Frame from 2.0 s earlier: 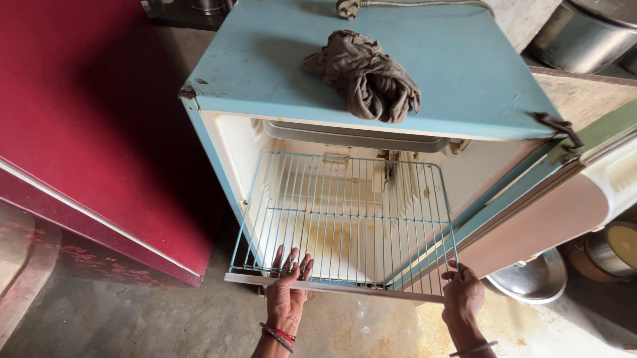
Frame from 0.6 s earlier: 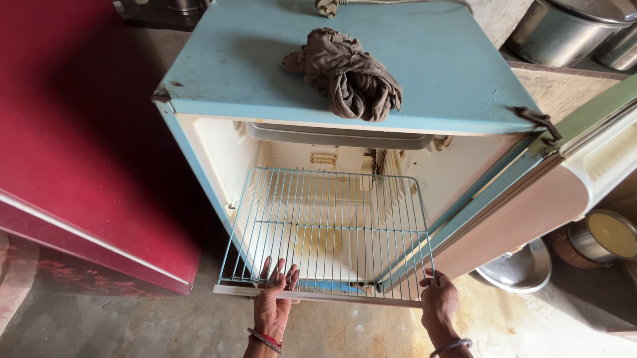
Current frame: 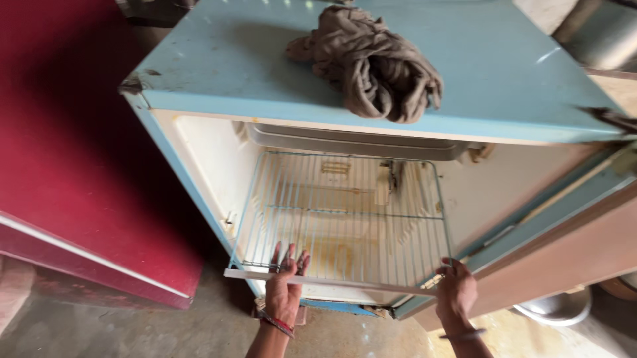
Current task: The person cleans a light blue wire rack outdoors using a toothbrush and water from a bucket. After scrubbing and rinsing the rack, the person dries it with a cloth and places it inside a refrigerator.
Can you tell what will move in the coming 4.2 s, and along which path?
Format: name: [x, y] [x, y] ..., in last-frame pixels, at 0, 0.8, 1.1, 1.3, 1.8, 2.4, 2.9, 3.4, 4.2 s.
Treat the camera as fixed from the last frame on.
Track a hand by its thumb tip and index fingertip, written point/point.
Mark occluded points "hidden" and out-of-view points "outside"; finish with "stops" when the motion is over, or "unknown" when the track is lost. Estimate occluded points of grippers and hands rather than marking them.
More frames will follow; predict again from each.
light blue wire rack: [344, 215] [342, 265] [340, 273] [342, 275] [347, 278] [344, 268] [340, 235] [344, 196] [343, 177]
left hand: [296, 265]/[279, 244] [291, 328]/[275, 303] [291, 339]/[274, 311] [290, 339]/[274, 312] [297, 344]/[280, 312] [299, 325]/[283, 299] [295, 283]/[281, 263] [306, 228]/[292, 214] [305, 206]/[302, 208]
right hand: [451, 269]/[442, 261] [461, 342]/[453, 325] [462, 353]/[452, 335] [460, 352]/[451, 337] [461, 357]/[455, 341] [451, 335]/[445, 323] [432, 286]/[426, 281] [410, 249]/[402, 249] [401, 222]/[400, 220]

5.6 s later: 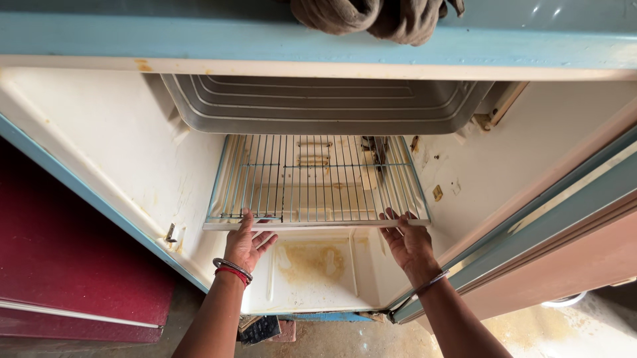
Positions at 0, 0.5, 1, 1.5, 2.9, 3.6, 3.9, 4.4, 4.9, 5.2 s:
light blue wire rack: [317, 169] [319, 195] [319, 193] [317, 164] [317, 180] [315, 172] [315, 174] [313, 175] [296, 175] [299, 175]
left hand: [248, 210]/[255, 216] [241, 252]/[218, 232] [238, 249]/[216, 226] [245, 207]/[233, 194] [235, 235]/[231, 221] [239, 217]/[236, 213] [237, 214]/[237, 215] [239, 218]/[245, 220] [291, 244]/[286, 256] [316, 210]/[319, 197]
right hand: [403, 218]/[405, 212] [421, 254]/[430, 243] [420, 253]/[429, 241] [402, 209]/[398, 206] [410, 241]/[414, 230] [407, 222]/[403, 218] [409, 220]/[401, 220] [411, 223]/[398, 225] [363, 197]/[365, 196] [353, 170]/[348, 161]

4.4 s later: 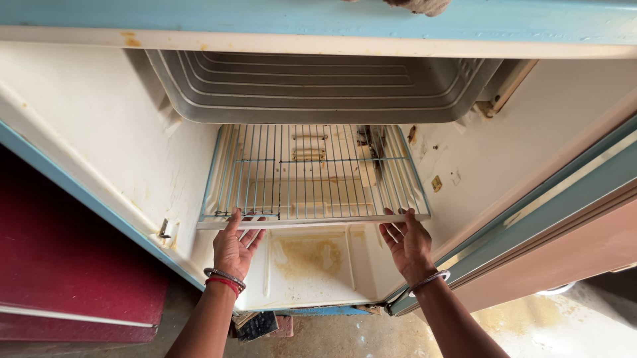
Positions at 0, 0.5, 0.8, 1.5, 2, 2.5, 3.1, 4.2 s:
light blue wire rack: [313, 164] [294, 165] [297, 166] [305, 166] [302, 162] [312, 165] stops
left hand: [236, 210]/[242, 212] [291, 236]/[286, 248] [316, 200]/[318, 187] [370, 221]/[356, 196] [362, 215]/[362, 182] [344, 225]/[350, 180] [272, 235]/[290, 195] unknown
right hand: [413, 212]/[399, 214] [365, 185]/[366, 185] [352, 159]/[347, 150] [373, 128]/[367, 118] [377, 125]/[364, 109] [379, 180]/[372, 164] [359, 195]/[366, 178] unknown

